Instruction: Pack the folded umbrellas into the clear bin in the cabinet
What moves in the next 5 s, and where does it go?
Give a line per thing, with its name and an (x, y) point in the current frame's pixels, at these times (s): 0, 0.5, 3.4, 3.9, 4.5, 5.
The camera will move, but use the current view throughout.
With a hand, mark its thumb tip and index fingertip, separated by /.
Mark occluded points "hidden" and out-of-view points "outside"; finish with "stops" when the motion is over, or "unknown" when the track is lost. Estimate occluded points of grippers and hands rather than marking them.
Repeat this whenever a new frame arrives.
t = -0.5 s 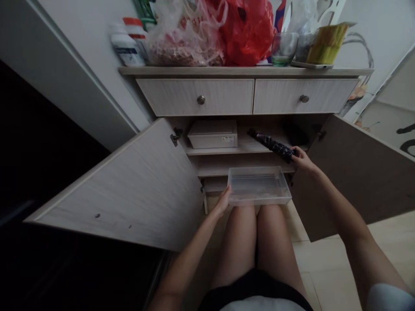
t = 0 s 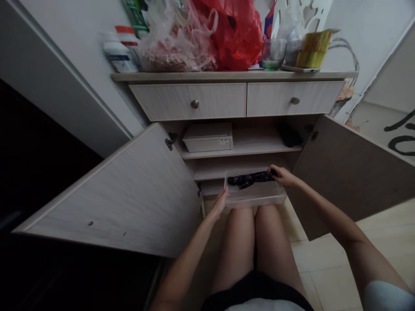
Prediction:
navy blue folded umbrella: hidden hidden (290, 133) (288, 135) (275, 159) (258, 194)
right hand: (274, 177)/(269, 174) (269, 177)/(268, 174) (291, 144)/(295, 140) (282, 145)/(293, 139) (291, 161)/(288, 158) (278, 195)/(272, 189)

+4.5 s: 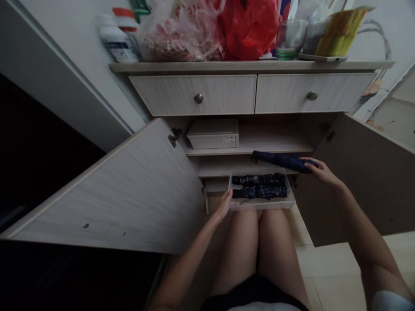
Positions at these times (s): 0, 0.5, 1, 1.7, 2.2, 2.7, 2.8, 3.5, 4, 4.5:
clear plastic bin: (261, 191) (261, 190) (260, 190) (265, 191) (265, 192) (265, 191) (265, 190) (265, 190) (280, 184) (280, 178)
white box housing: (213, 135) (213, 135) (213, 135) (213, 135) (214, 137) (215, 139) (215, 139) (216, 141) (212, 152) (220, 159)
black patterned folded umbrella: (259, 180) (259, 181) (258, 180) (262, 180) (262, 180) (263, 180) (262, 179) (263, 180) (279, 175) (280, 167)
dark plaid folded umbrella: (260, 193) (260, 190) (260, 190) (264, 191) (264, 191) (264, 191) (264, 190) (264, 190) (280, 184) (280, 176)
navy blue folded umbrella: (284, 162) (263, 199) (261, 199) (266, 201) (266, 201) (265, 200) (265, 200) (266, 200) (281, 193) (281, 185)
left hand: (234, 188)/(234, 185) (234, 188)/(236, 186) (234, 188)/(237, 185) (195, 135)/(187, 137) unknown
right hand: (302, 164)/(298, 160) (286, 201)/(279, 194) (283, 180)/(276, 182) (290, 185)/(282, 184) (289, 183)/(281, 182) (290, 183)/(283, 183) (290, 184)/(283, 183) (289, 184)/(282, 184) (306, 180)/(296, 183) unknown

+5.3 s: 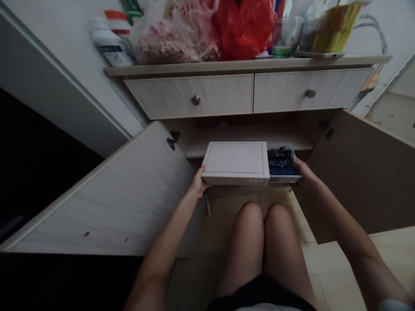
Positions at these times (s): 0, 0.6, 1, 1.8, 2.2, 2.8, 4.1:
white box housing: (235, 162) (246, 162) (248, 162) (256, 145) (253, 142) (252, 139) (251, 132)
left hand: (204, 165)/(211, 168) (215, 165)/(222, 168) (219, 166)/(224, 169) (239, 156)/(234, 154) (239, 153)/(230, 148) (245, 159)/(238, 148) (247, 142)/(240, 131)
right hand: (291, 155)/(285, 155) (277, 154)/(270, 156) (274, 175)/(272, 158) (282, 141)/(277, 140) (278, 140)/(281, 134) (262, 158)/(264, 145) (258, 140)/(260, 128)

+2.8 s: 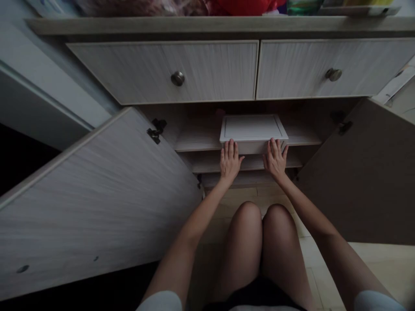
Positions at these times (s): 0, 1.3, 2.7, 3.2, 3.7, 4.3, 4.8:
white box housing: (253, 133) (251, 124) (251, 121) (251, 121) (251, 121) (251, 121) hidden
left-hinged wooden cabinet door: (99, 211) (99, 211) (99, 211) (99, 211) (140, 195) (196, 165) (202, 159)
right-hinged wooden cabinet door: (365, 177) (365, 177) (365, 177) (365, 177) (356, 175) (341, 172) (310, 160)
left hand: (244, 156)/(237, 143) (247, 136)/(238, 122) (194, 189)/(187, 182) unknown
right hand: (264, 155)/(267, 140) (259, 133)/(262, 119) (321, 175)/(323, 164) unknown

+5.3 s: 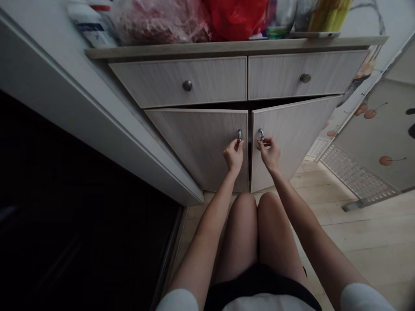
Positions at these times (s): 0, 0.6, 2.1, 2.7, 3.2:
left hand: (242, 141)/(241, 141) (243, 134)/(243, 134) (239, 137)/(235, 129) (223, 151)/(227, 140) (239, 142)/(237, 135)
right hand: (260, 140)/(262, 142) (255, 132)/(257, 135) (255, 134)/(261, 125) (274, 153)/(270, 137) (265, 137)/(263, 132)

